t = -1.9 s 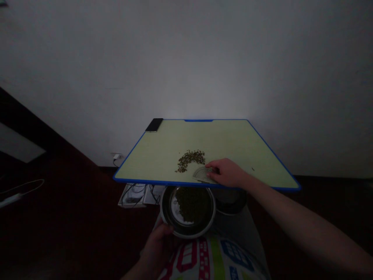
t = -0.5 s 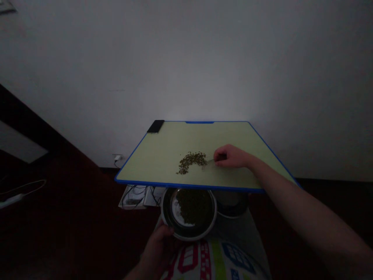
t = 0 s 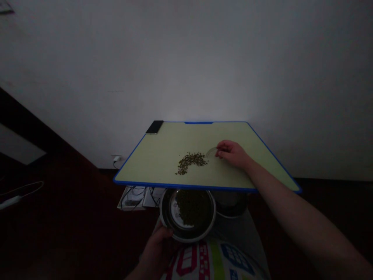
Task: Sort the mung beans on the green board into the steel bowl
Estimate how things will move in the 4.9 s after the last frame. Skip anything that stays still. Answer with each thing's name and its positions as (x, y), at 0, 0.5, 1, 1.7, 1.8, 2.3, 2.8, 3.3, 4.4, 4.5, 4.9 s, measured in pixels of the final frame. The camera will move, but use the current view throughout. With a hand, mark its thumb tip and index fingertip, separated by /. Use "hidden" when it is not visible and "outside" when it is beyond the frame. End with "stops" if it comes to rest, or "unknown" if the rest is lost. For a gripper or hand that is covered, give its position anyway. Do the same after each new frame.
clear plastic scraper: (212, 153) (208, 158) (204, 153) (209, 156) (210, 157) (213, 156) (212, 155) (211, 158) (211, 159) (211, 159) (212, 163)
right hand: (218, 154)/(217, 150) (211, 161)/(208, 156) (209, 156)/(206, 151) (216, 157)/(211, 153) (217, 158)/(212, 155) (220, 157)/(215, 154) (219, 155)/(214, 152) (217, 158)/(212, 155) (217, 159)/(212, 156) (218, 158)/(212, 156) (219, 162)/(212, 160)

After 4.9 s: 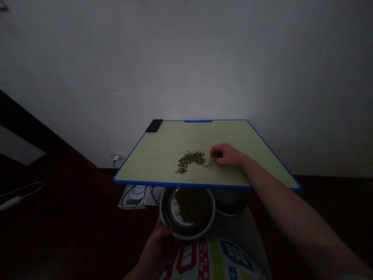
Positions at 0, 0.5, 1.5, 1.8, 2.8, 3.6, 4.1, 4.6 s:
clear plastic scraper: (212, 162) (209, 160) (208, 160) (208, 160) (207, 159) (205, 159) (204, 163) (196, 171)
right hand: (219, 161)/(212, 158) (217, 159)/(211, 156) (214, 160)/(209, 157) (215, 159)/(209, 156) (212, 159)/(207, 156) (211, 161)/(204, 158) (209, 165)/(204, 160) (200, 173)/(196, 167)

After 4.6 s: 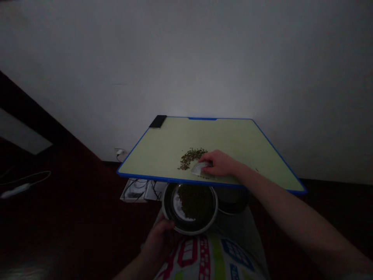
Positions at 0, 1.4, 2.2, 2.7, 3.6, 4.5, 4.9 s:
clear plastic scraper: (199, 168) (196, 163) stops
right hand: (203, 170)/(199, 165) (202, 163)/(197, 162) (194, 160)/(187, 157) (193, 162)/(187, 158) (203, 163)/(198, 162) (201, 161)/(195, 160) (199, 162)/(194, 160)

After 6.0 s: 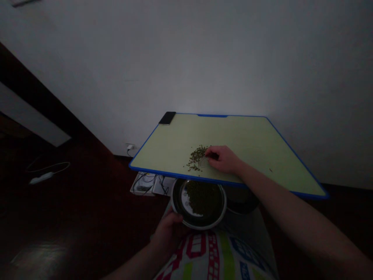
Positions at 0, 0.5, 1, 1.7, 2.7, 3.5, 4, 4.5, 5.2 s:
left hand: (184, 218)/(184, 195) (184, 218)/(185, 195) (184, 219)/(185, 196) (184, 219)/(185, 197) (184, 219)/(185, 197) (184, 219)/(185, 202) (184, 220)/(185, 203) (184, 219)/(185, 197) (185, 218)/(185, 199)

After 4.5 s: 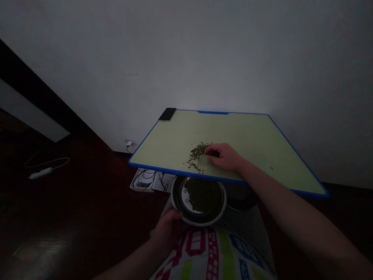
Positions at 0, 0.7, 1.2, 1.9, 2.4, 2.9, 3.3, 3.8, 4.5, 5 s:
clear plastic scraper: (203, 158) (203, 159) (201, 160) (199, 164) (198, 165) (198, 165) (198, 165) (199, 166) (201, 161) (204, 158)
right hand: (210, 158)/(205, 156) (209, 159)/(203, 157) (206, 160)/(201, 157) (202, 164)/(196, 159) (202, 166)/(197, 161) (202, 167)/(198, 162) (201, 167)/(197, 162) (203, 169)/(199, 164) (206, 162)/(201, 159) (210, 159)/(206, 156)

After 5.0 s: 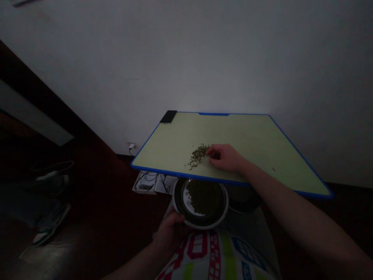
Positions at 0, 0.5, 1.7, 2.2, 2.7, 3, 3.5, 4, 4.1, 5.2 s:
left hand: (186, 218)/(186, 195) (185, 218)/(187, 196) (186, 218)/(187, 201) (186, 218)/(187, 199) (186, 218)/(187, 197) (186, 218)/(187, 197) (186, 218)/(188, 198) (185, 218)/(187, 196) (186, 218)/(187, 195) (186, 218)/(188, 203)

